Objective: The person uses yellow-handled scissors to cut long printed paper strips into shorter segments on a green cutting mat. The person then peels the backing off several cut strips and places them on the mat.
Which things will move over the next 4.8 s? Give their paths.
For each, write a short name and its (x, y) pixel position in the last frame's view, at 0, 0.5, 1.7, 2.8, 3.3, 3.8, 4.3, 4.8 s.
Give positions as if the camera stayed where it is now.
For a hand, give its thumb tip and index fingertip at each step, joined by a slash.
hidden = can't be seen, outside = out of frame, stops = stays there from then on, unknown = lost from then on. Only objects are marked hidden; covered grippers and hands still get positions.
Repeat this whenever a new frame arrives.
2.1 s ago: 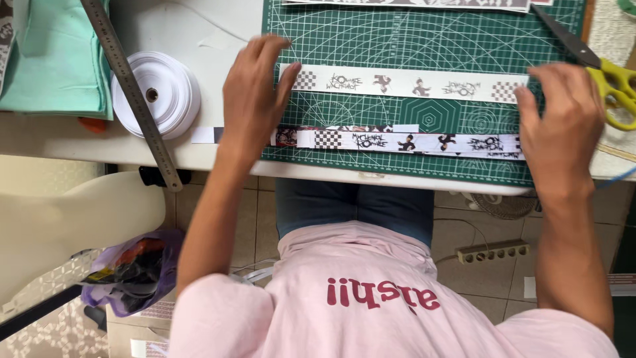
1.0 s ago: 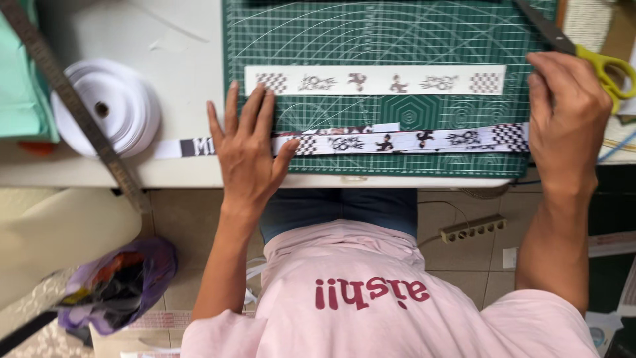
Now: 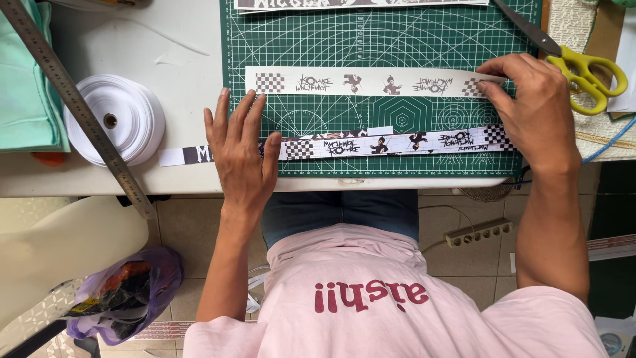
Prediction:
white printed paper strip: (373, 82) (369, 82) (346, 52) (348, 68) (345, 64) (359, 70) (373, 75) (365, 63)
left hand: (279, 131)/(261, 97) (317, 122)/(302, 90) (231, 50)/(238, 48) (243, 66)/(247, 66) (238, 62)/(243, 62) unknown
right hand: (483, 85)/(488, 78) (478, 83)/(479, 74) (462, 59)/(464, 48) (464, 70)/(462, 56) (466, 67)/(462, 53) (468, 47)/(461, 37) (486, 63)/(486, 54) (445, 139)/(449, 122)

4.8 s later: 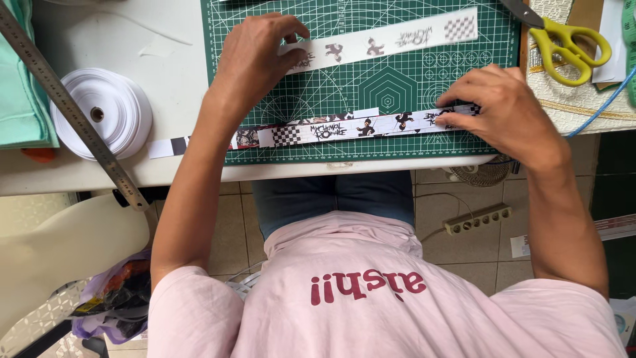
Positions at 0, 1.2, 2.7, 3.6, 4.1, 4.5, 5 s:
white printed paper strip: (356, 47) (342, 60) stops
checkered printed ribbon strip with white back: (385, 124) (385, 128) (403, 119) (380, 120) (372, 97) (370, 83) (370, 77)
left hand: (304, 49)/(304, 32) (319, 114)/(295, 69) (414, 110)/(406, 109) (369, 138)/(360, 111) (353, 101)/(346, 96) (351, 86)/(344, 82) (328, 83)/(318, 85)
right hand: (439, 121)/(443, 104) (447, 121)/(451, 117) (482, 121)/(484, 104) (476, 126)/(473, 114) (460, 96)/(470, 83) (459, 88)/(466, 79) (473, 80)/(477, 73)

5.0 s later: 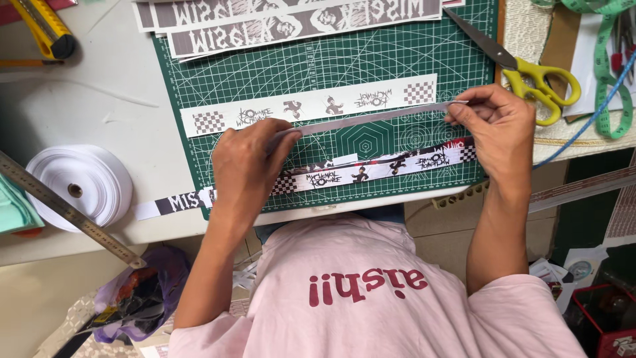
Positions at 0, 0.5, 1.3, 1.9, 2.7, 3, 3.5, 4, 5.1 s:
checkered printed ribbon strip with white back: (343, 122) (330, 117) (330, 121) (341, 127) (329, 122) (328, 123) (329, 121) (315, 123) (304, 129)
left hand: (299, 134)/(289, 134) (277, 125)/(271, 124) (276, 128)/(270, 127) (271, 147)/(264, 144) (190, 135)/(190, 134) (189, 132)/(188, 127) (193, 131)/(191, 127) (194, 130)/(190, 130) (366, 127)/(357, 101)
right hand: (453, 105)/(458, 97) (447, 98)/(449, 95) (447, 102)/(451, 98) (462, 104)/(468, 102) (456, 103)/(466, 99) (449, 108)/(459, 104) (457, 114)/(463, 109) (439, 109)/(441, 105) (414, 121)/(423, 91)

